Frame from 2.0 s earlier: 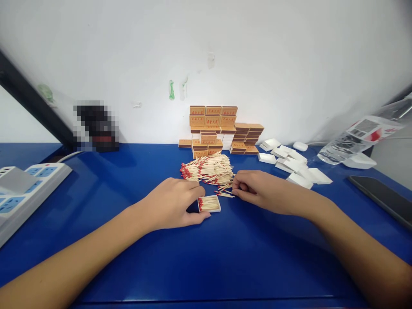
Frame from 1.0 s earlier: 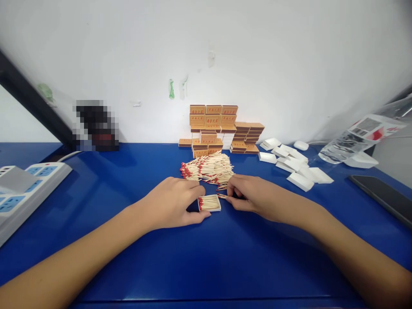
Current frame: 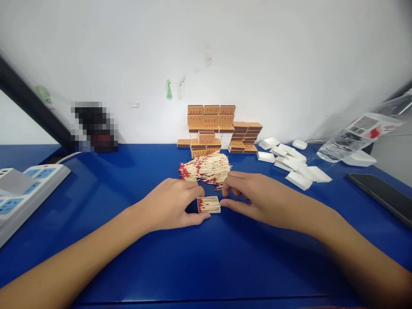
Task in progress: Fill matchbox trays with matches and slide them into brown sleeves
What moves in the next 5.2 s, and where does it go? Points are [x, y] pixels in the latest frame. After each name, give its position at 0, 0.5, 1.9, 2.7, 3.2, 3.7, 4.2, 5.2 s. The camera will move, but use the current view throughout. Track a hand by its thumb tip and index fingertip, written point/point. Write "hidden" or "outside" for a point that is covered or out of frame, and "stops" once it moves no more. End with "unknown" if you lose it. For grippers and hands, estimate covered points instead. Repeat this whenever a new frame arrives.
red-tipped wooden match: hidden hidden [222, 191] [216, 194] [210, 198] [208, 197] hidden hidden
right hand: [223, 203]/[230, 202] [223, 202]/[225, 208] [229, 190]/[234, 194] [222, 198]/[231, 201] [217, 202]/[219, 205] [213, 195]/[226, 206] [217, 198]/[218, 202] [213, 204]/[217, 206]

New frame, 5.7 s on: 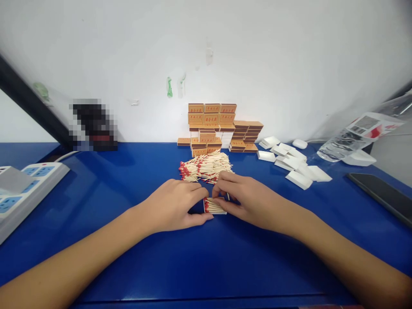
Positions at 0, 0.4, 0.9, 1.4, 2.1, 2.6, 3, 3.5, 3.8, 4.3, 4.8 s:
red-tipped wooden match: hidden hidden hidden hidden [224, 191] [223, 190] [212, 195] hidden hidden hidden hidden
red-tipped wooden match: hidden hidden hidden hidden hidden hidden hidden [219, 182] [221, 180] [210, 197] [210, 199]
right hand: [216, 200]/[217, 202] [215, 205]/[219, 207] [218, 201]/[220, 204] [218, 200]/[219, 203] [233, 190]/[236, 195] [227, 188]/[231, 190] [222, 192]/[224, 196] [227, 182]/[229, 185] [229, 181]/[230, 183] [218, 199]/[219, 200] [217, 198]/[221, 203]

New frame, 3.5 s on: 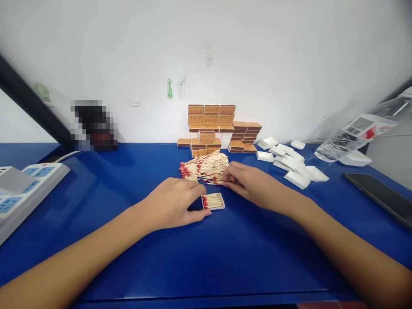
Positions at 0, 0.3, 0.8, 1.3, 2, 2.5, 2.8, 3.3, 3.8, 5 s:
red-tipped wooden match: [219, 182] [221, 180] [211, 196] [210, 199] hidden hidden hidden hidden hidden hidden
red-tipped wooden match: hidden hidden hidden hidden [229, 186] [214, 193] [210, 195] hidden hidden hidden
right hand: [226, 182]/[228, 184] [229, 180]/[230, 183] [218, 198]/[219, 200] [217, 197]/[221, 202] [238, 185]/[242, 191] [222, 195]/[225, 199] [218, 192]/[220, 197] [218, 198]/[214, 202] [224, 184]/[218, 187] [223, 187]/[225, 189]

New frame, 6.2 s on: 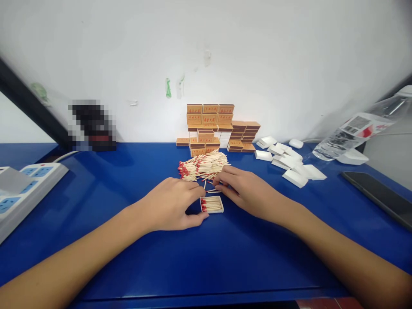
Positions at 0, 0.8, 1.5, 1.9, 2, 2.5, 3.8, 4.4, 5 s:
brown matchbox sleeve: [235, 143] [235, 143] [235, 143] [235, 143] [235, 143] [235, 143] [235, 143] [235, 143] [247, 142]
left hand: [206, 213]/[202, 202] [204, 208]/[200, 197] [205, 208]/[197, 199] [204, 208]/[196, 199] [204, 208]/[197, 199] [204, 209]/[197, 199] [204, 207]/[198, 198] [206, 205]/[202, 193] [206, 195]/[204, 175]
right hand: [219, 186]/[217, 189] [219, 195]/[223, 200] [217, 200]/[212, 205] [219, 202]/[213, 209] [220, 202]/[215, 209] [220, 202]/[212, 207] [232, 174]/[224, 177] [255, 154]/[254, 149] [242, 142]/[246, 149]

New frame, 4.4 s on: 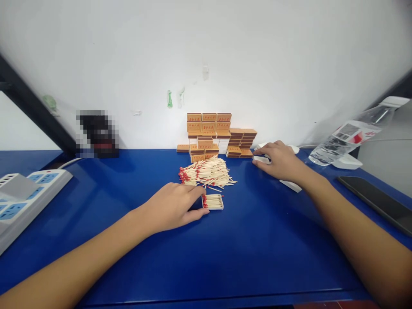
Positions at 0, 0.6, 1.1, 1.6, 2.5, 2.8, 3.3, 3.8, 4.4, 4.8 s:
white tray filled with matches: [213, 203] [214, 204] [214, 204] [214, 204] [223, 180] [225, 176] [225, 172] [223, 168] [223, 168] [219, 161]
brown matchbox sleeve: [234, 149] [244, 149] [239, 148] [208, 178] [203, 180] [203, 177] [206, 174] [203, 170] [206, 169] [204, 163]
left hand: [206, 210]/[202, 199] [206, 200]/[204, 181] [202, 194]/[201, 178] [203, 192]/[203, 176] [196, 190]/[201, 172] [198, 188]/[203, 170] [202, 187]/[203, 169] [200, 181]/[201, 162] [201, 176]/[202, 159] [201, 173]/[201, 157]
right hand: [253, 160]/[252, 155] [240, 149]/[244, 155] [242, 146]/[248, 155] [216, 176]/[219, 187] [228, 188]/[223, 176] [230, 185]/[222, 171] [225, 178]/[220, 166] [225, 172]/[221, 161] [223, 175]/[220, 162] [222, 171]/[213, 154]

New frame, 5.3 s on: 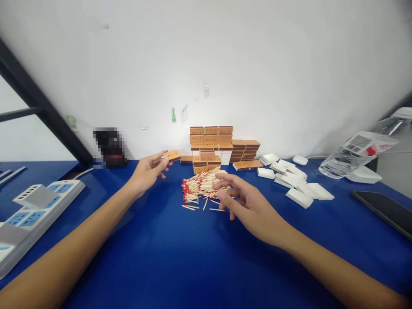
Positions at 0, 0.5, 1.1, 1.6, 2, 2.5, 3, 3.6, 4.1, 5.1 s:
brown matchbox sleeve: [171, 155] [185, 157] [171, 157] [174, 158] stops
empty white matchbox tray: [266, 173] [266, 173] [266, 173] [266, 173] [266, 173] [265, 172] [259, 173] [209, 220] [211, 220] [208, 215]
left hand: [171, 159]/[170, 151] [186, 159]/[183, 153] [179, 158]/[168, 154] [178, 160]/[170, 158] [174, 167]/[169, 162] [184, 189]/[186, 185] [192, 198]/[195, 194] [207, 233]/[201, 218] [205, 229]/[202, 217] [203, 223]/[200, 213]
right hand: [218, 191]/[214, 176] [221, 192]/[217, 189] [223, 195]/[217, 195] [225, 195]/[219, 197] [232, 187]/[228, 190] [260, 169]/[259, 167] [260, 177]/[260, 179] [220, 188]/[220, 190] [206, 186]/[209, 183] [221, 178]/[225, 180]

